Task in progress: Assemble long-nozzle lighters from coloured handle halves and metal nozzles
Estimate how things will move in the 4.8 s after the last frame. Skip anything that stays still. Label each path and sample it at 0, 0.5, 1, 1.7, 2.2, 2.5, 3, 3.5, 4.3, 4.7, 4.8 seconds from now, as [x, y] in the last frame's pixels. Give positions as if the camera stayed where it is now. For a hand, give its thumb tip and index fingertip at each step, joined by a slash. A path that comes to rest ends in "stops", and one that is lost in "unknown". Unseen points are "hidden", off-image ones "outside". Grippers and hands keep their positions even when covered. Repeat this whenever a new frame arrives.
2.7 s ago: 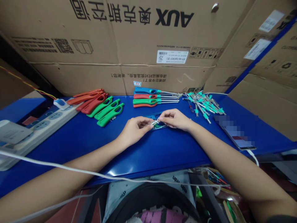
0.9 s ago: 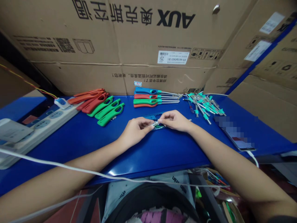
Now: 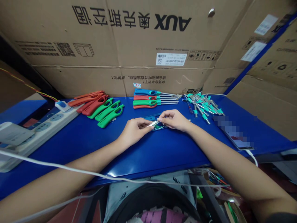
blue handle half with lighter mechanism: [155, 128] [155, 128] [154, 127] [154, 127] [148, 128] stops
left hand: [154, 127]/[154, 125] [155, 127]/[155, 125] [154, 125]/[154, 123] [153, 125]/[153, 123] [146, 130]/[146, 130] [146, 131]/[147, 130] [148, 132]/[148, 132] [148, 131]/[147, 132] stops
right hand: [157, 120]/[160, 122] [156, 121]/[160, 123] [156, 118]/[160, 121] [157, 118]/[159, 121] [157, 116]/[157, 119] [156, 118]/[157, 120] [151, 128]/[154, 122] stops

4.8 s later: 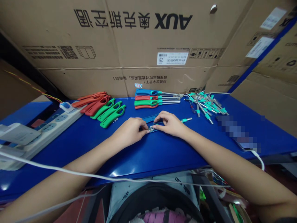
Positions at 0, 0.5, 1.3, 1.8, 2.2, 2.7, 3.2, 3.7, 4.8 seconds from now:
left hand: [147, 131]/[148, 131] [147, 131]/[148, 131] [147, 131]/[148, 131] [147, 130]/[148, 132] [148, 130]/[148, 132] [148, 131]/[148, 132] [153, 134]/[156, 129] [152, 132]/[159, 130] [151, 132]/[158, 129]
right hand: [153, 127]/[154, 123] [156, 127]/[155, 123] [155, 128]/[155, 123] [155, 127]/[155, 124] [154, 127]/[155, 124] [155, 124]/[156, 123] [162, 129]/[160, 125] [162, 130]/[161, 127] [168, 126]/[165, 124]

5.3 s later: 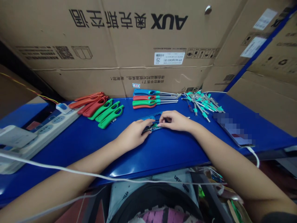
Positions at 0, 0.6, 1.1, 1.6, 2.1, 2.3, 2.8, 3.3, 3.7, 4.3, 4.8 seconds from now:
blue handle cover half: [151, 118] [151, 118] [154, 116] [153, 121] [152, 126] [153, 126] [153, 125] [152, 120] [152, 120] [150, 121] [152, 122]
blue handle half with lighter mechanism: [152, 128] [153, 128] [151, 129] [151, 129] [153, 130] [153, 130] [153, 128] [152, 122] stops
metal nozzle with green collar: [179, 121] [180, 122] [175, 126] [175, 126] hidden hidden hidden hidden hidden [177, 116] [169, 113]
left hand: [150, 131]/[156, 123] [149, 131]/[156, 121] [147, 129]/[155, 118] [147, 125]/[151, 120] [148, 131]/[151, 126] [147, 131]/[150, 127] [144, 131]/[148, 126] [146, 124]/[145, 123] [148, 124]/[152, 115] [150, 126]/[150, 123] [149, 126]/[150, 123]
right hand: [158, 126]/[161, 125] [157, 123]/[159, 122] [162, 117]/[162, 116] [159, 118]/[158, 117] [159, 129]/[156, 122] [159, 130]/[156, 123] [160, 129]/[154, 123] [158, 124]/[158, 121] [159, 120]/[157, 120] [159, 121]/[160, 121] [157, 123]/[155, 116]

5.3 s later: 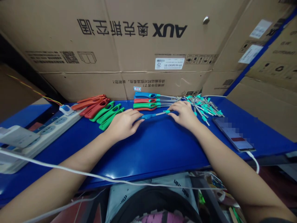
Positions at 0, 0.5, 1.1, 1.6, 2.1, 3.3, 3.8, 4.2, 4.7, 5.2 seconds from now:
blue handle cover half: [144, 116] [148, 123] [147, 124] [147, 125] [148, 126] [152, 126] [152, 126] [154, 127] hidden hidden
blue handle half with lighter mechanism: [144, 118] [148, 125] [147, 126] [147, 127] [148, 128] [152, 127] [152, 128] [154, 129] hidden hidden
metal nozzle with green collar: [162, 113] [170, 117] [171, 124] [173, 123] [173, 125] [174, 120] [176, 118] [177, 119] stops
small screwdriver with dark red handle: hidden hidden hidden hidden hidden hidden [184, 100] [155, 103] [129, 112] [126, 112]
left hand: [143, 121]/[143, 118] [151, 124]/[150, 127] [146, 126]/[148, 123] [148, 126]/[149, 125] [147, 128]/[149, 125] [149, 130]/[150, 123] [146, 131]/[151, 126] [146, 132]/[153, 126] [147, 138]/[153, 128] [146, 139]/[153, 127]
right hand: [168, 113]/[167, 113] [162, 121]/[161, 122] [158, 126]/[159, 125] [159, 126]/[160, 127] [158, 129]/[160, 129] [178, 113]/[178, 109] [187, 109]/[188, 105] [146, 106]/[142, 110] [124, 112]/[123, 117] [118, 112]/[119, 118]

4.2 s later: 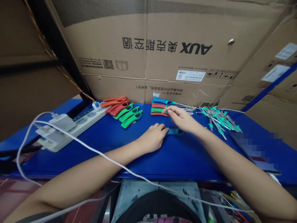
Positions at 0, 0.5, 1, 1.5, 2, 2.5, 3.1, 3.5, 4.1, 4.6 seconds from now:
metal nozzle with green collar: [194, 127] [196, 129] [196, 129] [196, 129] [196, 129] [196, 129] [196, 129] [196, 129] [205, 129] [205, 128]
small screwdriver with dark red handle: [176, 110] [149, 114] [147, 114] [145, 115] [150, 113] [153, 116] [181, 112] [181, 113] [182, 113] [186, 113]
left hand: [163, 135]/[169, 130] [163, 140]/[169, 132] [162, 141]/[169, 132] [162, 141]/[170, 133] [162, 141]/[170, 131] [162, 140]/[170, 131] [169, 126]/[166, 119] [170, 125]/[168, 124] [170, 129]/[168, 128] [169, 128]/[169, 124]
right hand: [168, 111]/[163, 114] [145, 114]/[143, 119] [140, 113]/[140, 118] [138, 114]/[139, 120] [143, 111]/[142, 117] [147, 114]/[146, 119] [180, 100]/[181, 110] [181, 100]/[181, 111] [178, 104]/[180, 115] [181, 102]/[180, 109]

